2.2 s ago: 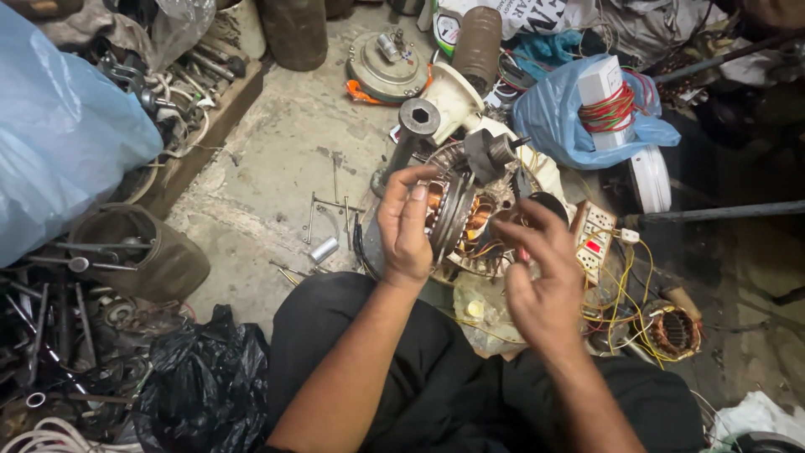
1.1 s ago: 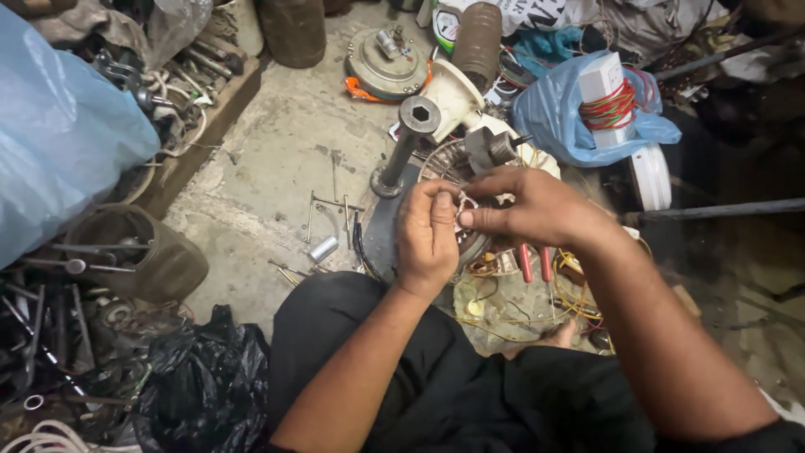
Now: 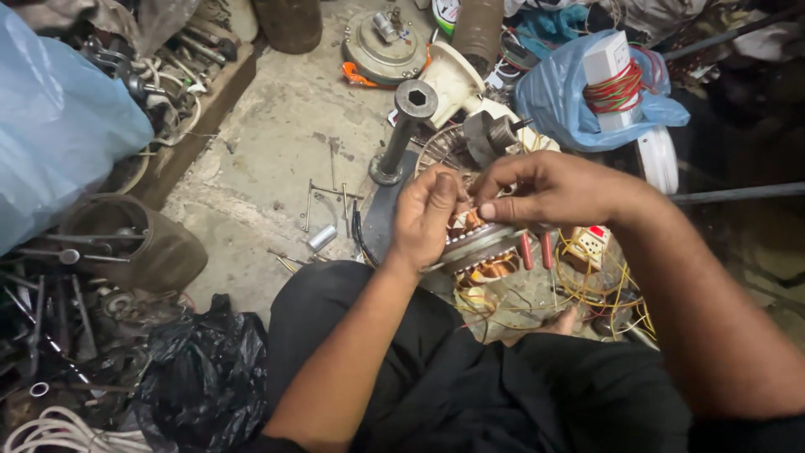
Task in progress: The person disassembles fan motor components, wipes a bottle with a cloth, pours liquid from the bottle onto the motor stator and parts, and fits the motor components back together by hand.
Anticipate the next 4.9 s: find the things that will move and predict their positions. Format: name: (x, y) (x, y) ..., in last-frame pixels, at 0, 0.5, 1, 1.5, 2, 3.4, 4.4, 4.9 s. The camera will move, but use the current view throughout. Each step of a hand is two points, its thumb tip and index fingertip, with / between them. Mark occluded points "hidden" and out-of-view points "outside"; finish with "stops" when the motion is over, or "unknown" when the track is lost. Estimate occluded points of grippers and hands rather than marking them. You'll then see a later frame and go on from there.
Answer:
copper-wound stator with grey-green flange: (475, 247) (477, 240) (500, 140) (473, 147) (491, 177) (420, 173) (458, 198) (472, 220)
left hand: (448, 180)/(461, 198) (438, 156)/(464, 169) (476, 195)/(480, 135) (438, 163)/(461, 138) (468, 214)/(476, 165) (415, 195)/(416, 175) (473, 236)/(427, 167) (476, 264)/(439, 184)
right hand: (488, 217)/(483, 214) (496, 183)/(477, 199) (551, 125)/(525, 119) (497, 174)/(486, 167) (507, 227)/(498, 215) outside (549, 283)/(555, 269) (482, 282)/(527, 173)

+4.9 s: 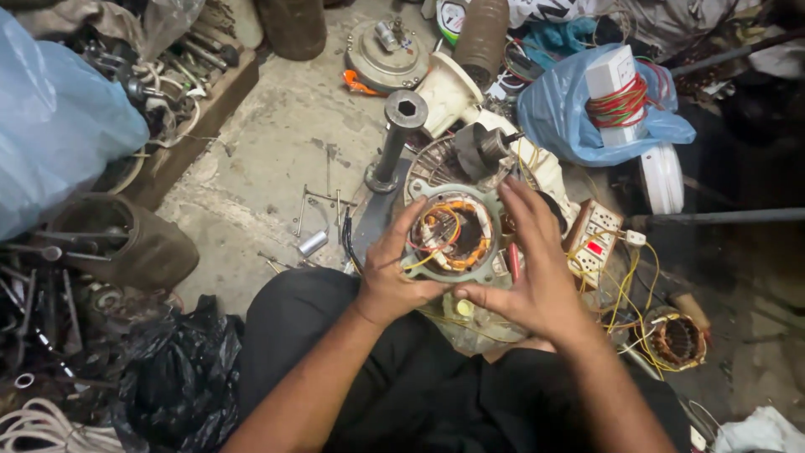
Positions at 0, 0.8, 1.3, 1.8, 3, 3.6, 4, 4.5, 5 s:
copper-wound stator with grey-green flange: (452, 233) (456, 250) (444, 286) (427, 274) (507, 263) (644, 288) (674, 282) (673, 279) (650, 275)
left hand: (457, 276)/(420, 196) (462, 294)/(429, 213) (443, 328)/(410, 240) (436, 334)/(389, 233) (521, 327)/(492, 219) (625, 333)/(648, 246) (689, 336)/(684, 241) (695, 295)/(688, 222) (661, 196)/(666, 195)
right hand: (459, 294)/(505, 188) (436, 298)/(482, 209) (417, 332)/(474, 240) (407, 343)/(464, 222) (507, 310)/(519, 258) (674, 270)/(646, 243) (707, 279)/(677, 243) (706, 275)/(673, 240) (695, 265)/(663, 233)

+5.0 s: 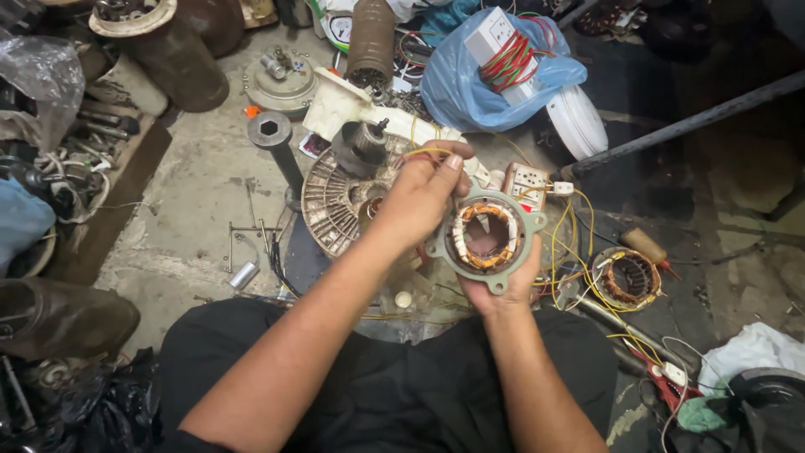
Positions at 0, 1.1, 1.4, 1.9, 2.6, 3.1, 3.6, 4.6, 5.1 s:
copper-wound stator with grey-green flange: (487, 234) (493, 232) (501, 243) (478, 240) (453, 237) (451, 241) (415, 252) (283, 238) (264, 240)
left hand: (459, 156)/(473, 153) (474, 232)/(455, 184) (472, 304)/(441, 223) (503, 286)/(424, 224) (465, 278)/(404, 191) (414, 263)/(409, 214) (370, 229)/(396, 219) (235, 230)/(270, 212) (227, 235)/(240, 215)
right hand: (532, 212)/(495, 190) (539, 221)/(499, 198) (554, 224)/(518, 189) (530, 231)/(493, 207) (493, 223)/(471, 205) (499, 224)/(471, 210) (459, 240)/(441, 221) (410, 294)/(412, 273) (386, 301)/(411, 256)

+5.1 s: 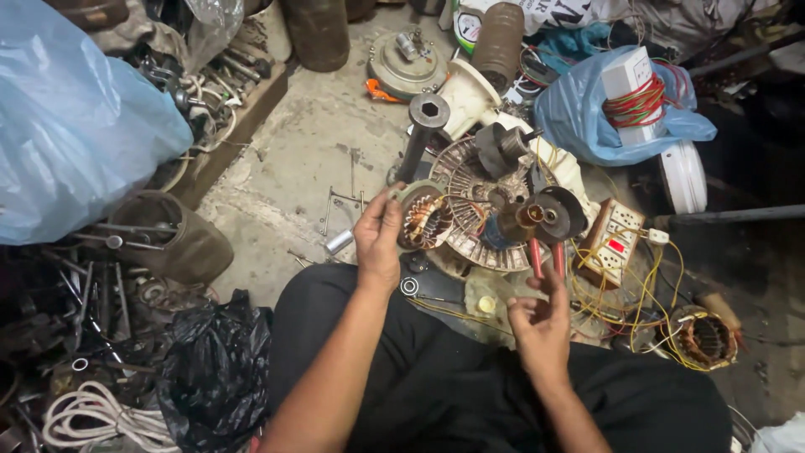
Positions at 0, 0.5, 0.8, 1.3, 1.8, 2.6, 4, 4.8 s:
copper-wound stator with grey-green flange: (423, 218) (423, 227) (446, 248) (499, 272) (521, 274) (532, 259) (478, 247) (445, 247)
left hand: (395, 204)/(402, 188) (382, 203)/(401, 193) (390, 226)/(416, 217) (452, 263)/(460, 218) (456, 256)/(464, 242) (479, 266)/(478, 257) (438, 255)/(465, 244) (401, 227)/(430, 221)
right hand: (512, 302)/(544, 265) (500, 285)/(540, 250) (453, 311)/(500, 244) (483, 321)/(508, 248) (519, 323)/(524, 260) (535, 305)/(541, 243) (492, 300)/(521, 252) (464, 304)/(482, 260)

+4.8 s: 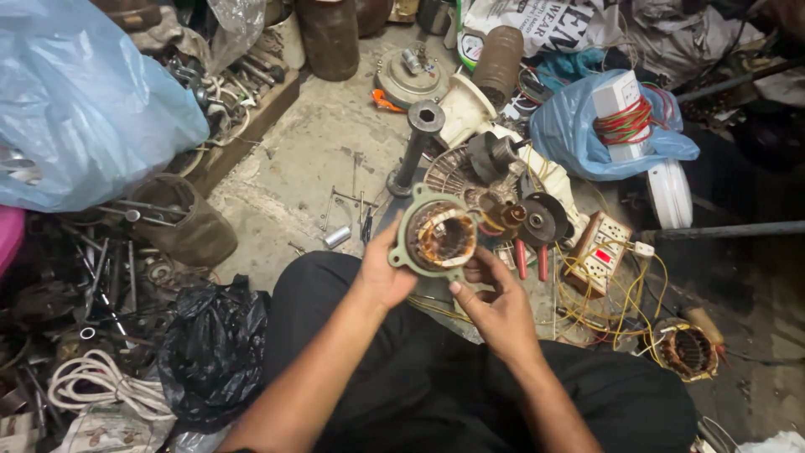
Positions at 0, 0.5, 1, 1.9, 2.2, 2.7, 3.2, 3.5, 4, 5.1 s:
copper-wound stator with grey-green flange: (439, 235) (405, 219) (406, 228) (409, 232) (422, 235) (415, 232) (416, 232) (418, 234) (425, 240) (409, 240)
left hand: (399, 213)/(427, 210) (369, 208)/(387, 201) (373, 213)/(389, 208) (377, 211)/(402, 204) (386, 213)/(407, 206) (381, 213)/(402, 204) (378, 214)/(405, 206) (381, 214)/(410, 206) (388, 213)/(418, 209) (376, 219)/(407, 209)
right hand: (452, 288)/(473, 250) (448, 302)/(460, 267) (539, 286)/(551, 268) (516, 296)/(517, 288) (439, 296)/(468, 251) (435, 325)/(453, 279) (445, 338)/(450, 308) (442, 343)/(441, 317) (444, 314)/(464, 271) (514, 289)/(518, 274)

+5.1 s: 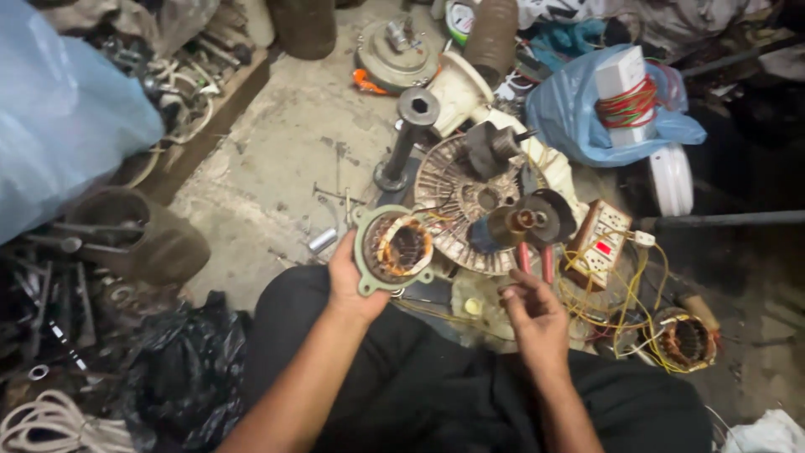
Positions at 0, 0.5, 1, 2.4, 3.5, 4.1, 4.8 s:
copper-wound stator with grey-green flange: (395, 248) (449, 206) (566, 251) (461, 244) (363, 174) (394, 186) (487, 174)
brown bottle with blue label: (503, 230) (503, 230) (503, 230) (503, 230) (503, 230) (514, 226) (596, 239)
left hand: (356, 227)/(390, 214) (413, 205)/(415, 193) (594, 306)/(594, 283) (468, 277)/(449, 210) (321, 165)/(352, 147) (355, 192)/(392, 163) (505, 211)/(470, 149)
right hand: (509, 292)/(512, 275) (593, 268)/(593, 258) (604, 309)/(595, 290) (472, 236)/(479, 212) (503, 266)/(536, 230) (491, 235)/(528, 212) (568, 247)/(623, 221)

